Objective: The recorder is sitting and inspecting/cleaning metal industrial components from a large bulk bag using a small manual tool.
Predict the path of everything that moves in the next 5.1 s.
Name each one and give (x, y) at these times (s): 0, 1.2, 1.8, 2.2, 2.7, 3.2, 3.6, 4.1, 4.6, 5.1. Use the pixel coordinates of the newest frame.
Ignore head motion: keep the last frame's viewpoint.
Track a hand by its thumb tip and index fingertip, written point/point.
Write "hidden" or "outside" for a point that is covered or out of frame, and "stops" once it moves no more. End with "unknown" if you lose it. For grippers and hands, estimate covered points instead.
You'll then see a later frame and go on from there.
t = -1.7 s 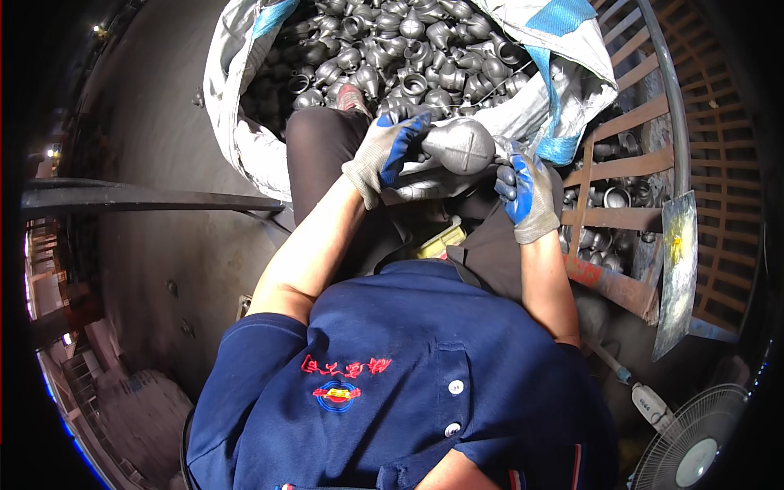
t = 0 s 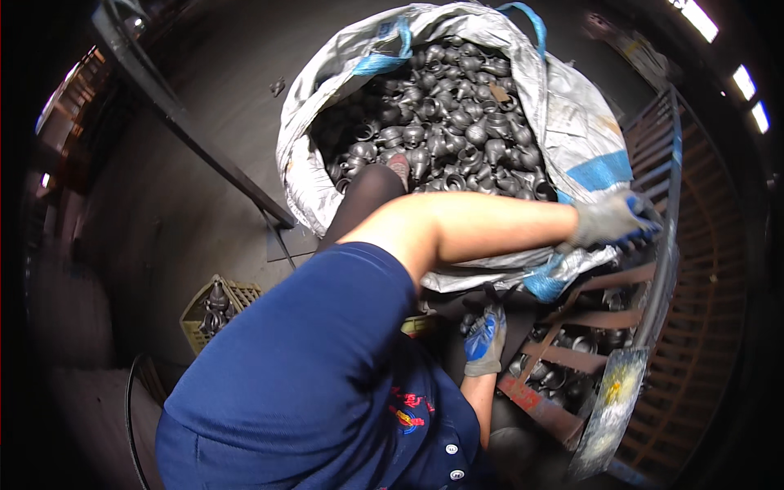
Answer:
grey metal spouted casting: hidden hidden hidden hidden hidden hidden (426, 175) (436, 170) (472, 178) (460, 248)
thin metal scraper blade: hidden hidden hidden hidden hidden hidden hidden hidden (511, 239) (528, 224)
left hand: (651, 229)/(651, 228) (356, 169)/(342, 162) (429, 195)/(432, 195) (423, 179)/(429, 176) (420, 172)/(426, 158) (424, 149)/(424, 137) (431, 162)/(424, 152) (425, 157)/(424, 158) (460, 159)/(460, 160) (434, 241)/(452, 236)
right hand: (494, 302)/(486, 288) (473, 321)/(471, 306) (467, 330)/(462, 318) (462, 336)/(453, 332) (473, 298)/(454, 297) (449, 308)/(445, 297) (456, 301)/(448, 293) (453, 289)/(440, 286) (494, 249)/(485, 238) (494, 236)/(502, 232)

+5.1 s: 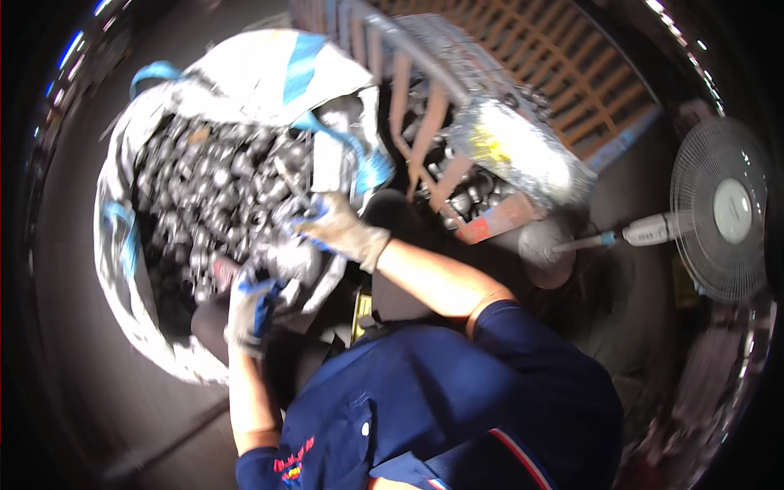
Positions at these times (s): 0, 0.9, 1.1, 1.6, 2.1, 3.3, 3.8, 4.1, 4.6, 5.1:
grey metal spouted casting: (292, 261) (296, 231) (293, 232) (288, 232) (295, 242) (283, 233) (273, 235) (268, 242) (288, 232) (298, 234)
thin metal scraper blade: (292, 184) hidden hidden hidden hidden hidden (317, 235) (310, 230) (342, 212) (354, 206)
left hand: (278, 282)/(280, 262) (301, 260)/(294, 242) (291, 260)/(288, 246) (282, 260)/(285, 242) (286, 279)/(284, 244) (277, 253)/(262, 234) (241, 239)/(263, 213) (243, 246)/(269, 220) (257, 234)/(258, 220) (262, 236)/(266, 233)
right hand: (289, 224)/(290, 213) (332, 218)/(317, 231) (324, 216)/(312, 213) (329, 225)/(314, 202) (330, 211)/(315, 207) (329, 222)/(323, 223) (303, 245)/(292, 256) (303, 252)/(291, 246) (328, 230)/(323, 221) (350, 205)/(340, 226)

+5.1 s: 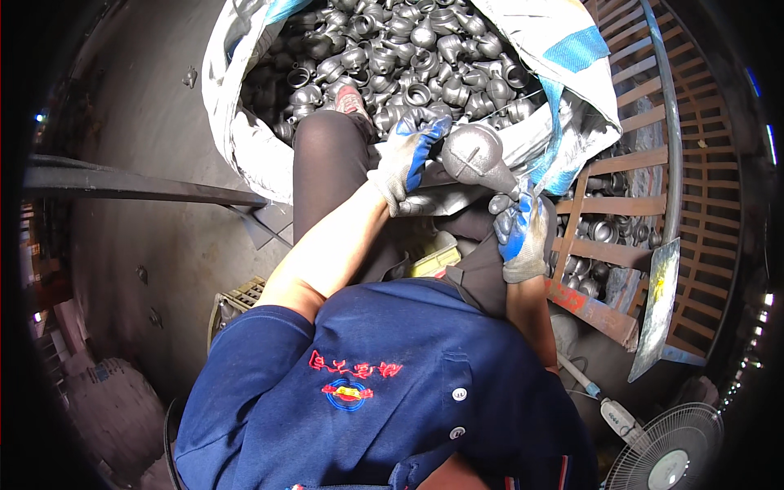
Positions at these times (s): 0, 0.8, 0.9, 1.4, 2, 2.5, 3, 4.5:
grey metal spouted casting: (475, 157) (467, 163) (475, 167) (646, 104) hidden hidden hidden hidden
left hand: (446, 124)/(445, 123) (445, 120)/(443, 130) (441, 142)/(463, 126) (610, 66)/(643, 52) (693, 186)/(688, 182) (652, 246)/(639, 257) (653, 253)/(643, 263) (421, 157)/(416, 160)
right hand: (534, 186)/(510, 189) (523, 176)/(498, 187) (534, 194)/(506, 197) (535, 285)/(542, 251) (631, 389)/(653, 374) (636, 372)/(651, 359) (637, 375)/(652, 359) (521, 226)/(519, 215)

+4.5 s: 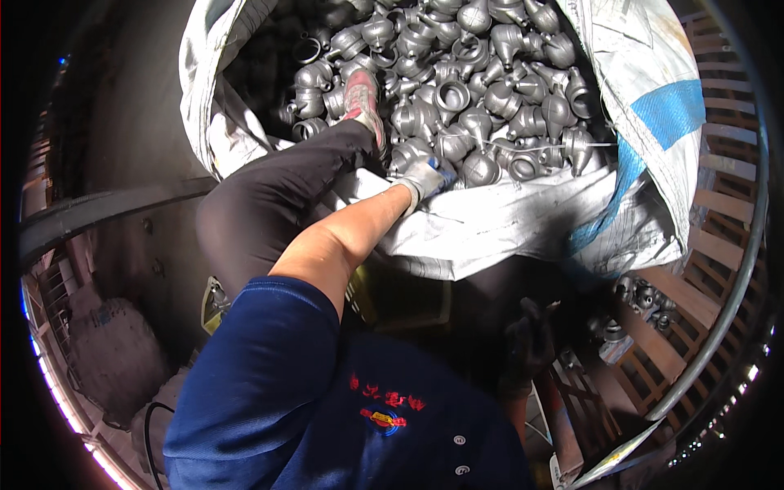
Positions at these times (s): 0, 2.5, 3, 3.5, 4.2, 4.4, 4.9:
grey metal spouted casting: (443, 179) (486, 281) (491, 215) (465, 189) (502, 210) (509, 210) (509, 227)
thin metal scraper blade: hidden (638, 285) (539, 295) (517, 297) (562, 311) (560, 302) (565, 298)
left hand: (442, 173)/(437, 174) (489, 312)/(542, 267) (494, 181)/(504, 162) (480, 215)/(484, 136) (452, 149)/(499, 127) (459, 170)/(496, 107) (472, 168)/(507, 135)
right hand: (526, 320)/(530, 304) (597, 284)/(594, 244) (504, 297)/(511, 256) (473, 307)/(485, 259) (499, 309)/(533, 271) (505, 302)/(539, 265) (535, 297)/(535, 281)

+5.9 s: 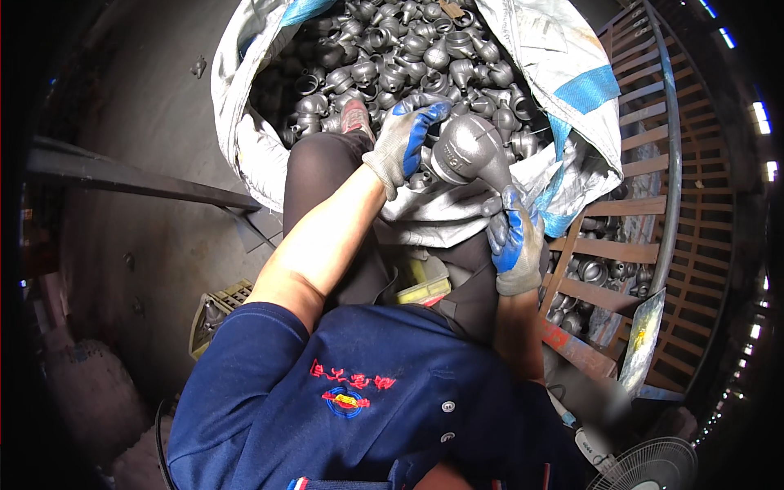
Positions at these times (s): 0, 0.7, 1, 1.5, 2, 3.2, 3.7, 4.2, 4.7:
grey metal spouted casting: (469, 151) (466, 163) (476, 160) (482, 155) (677, 167) hidden hidden hidden hidden
grey metal spouted casting: hidden hidden hidden hidden hidden (459, 116) (455, 105) (488, 140) (454, 180)
thin metal scraper blade: (538, 203) hidden hidden hidden hidden (501, 235) (505, 229) (519, 147) (467, 173)
left hand: (444, 110)/(449, 106) (441, 121)/(451, 121) (457, 119)/(482, 126) (463, 120)/(503, 135) (684, 124)/(689, 150) (468, 132)/(468, 108) (455, 99)/(448, 85) (472, 156)/(477, 118) (459, 152)/(483, 158)
right hand: (513, 193)/(505, 189) (517, 207)/(503, 202) (513, 205)/(484, 216) (535, 215)/(499, 213) (484, 249)/(476, 241) (486, 251)/(469, 246) (491, 246)/(472, 239) (491, 169)/(495, 159) (476, 200)/(482, 176)

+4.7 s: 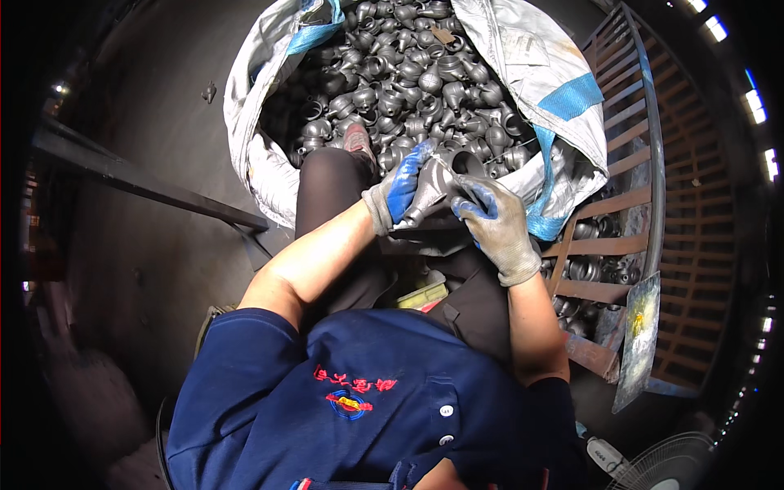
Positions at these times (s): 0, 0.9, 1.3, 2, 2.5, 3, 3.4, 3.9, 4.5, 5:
grey metal spouted casting: (441, 184) (450, 177) (438, 152) (455, 155) (463, 161) (464, 168) (453, 170) (443, 177) (461, 160) (662, 147)
thin metal scraper blade: (451, 175) (479, 187) (489, 191) (530, 195) hidden hidden hidden hidden hidden hidden
left hand: (444, 159)/(468, 165) (426, 141)/(461, 116) (410, 109)/(426, 96) (427, 122)/(444, 124) (438, 128)/(452, 118) (436, 127)/(460, 120) (436, 134)/(450, 128) (433, 145)/(435, 137) (435, 125)/(474, 137) (655, 160)/(664, 141)
right hand: (460, 199)/(465, 177) (463, 224)/(458, 214) (455, 208)/(469, 187) (493, 194)/(495, 188) (501, 205)/(495, 197) (506, 207)/(488, 204) (497, 212)/(480, 211) (476, 213)/(474, 205) (499, 213)/(481, 215) (469, 250)/(470, 240)

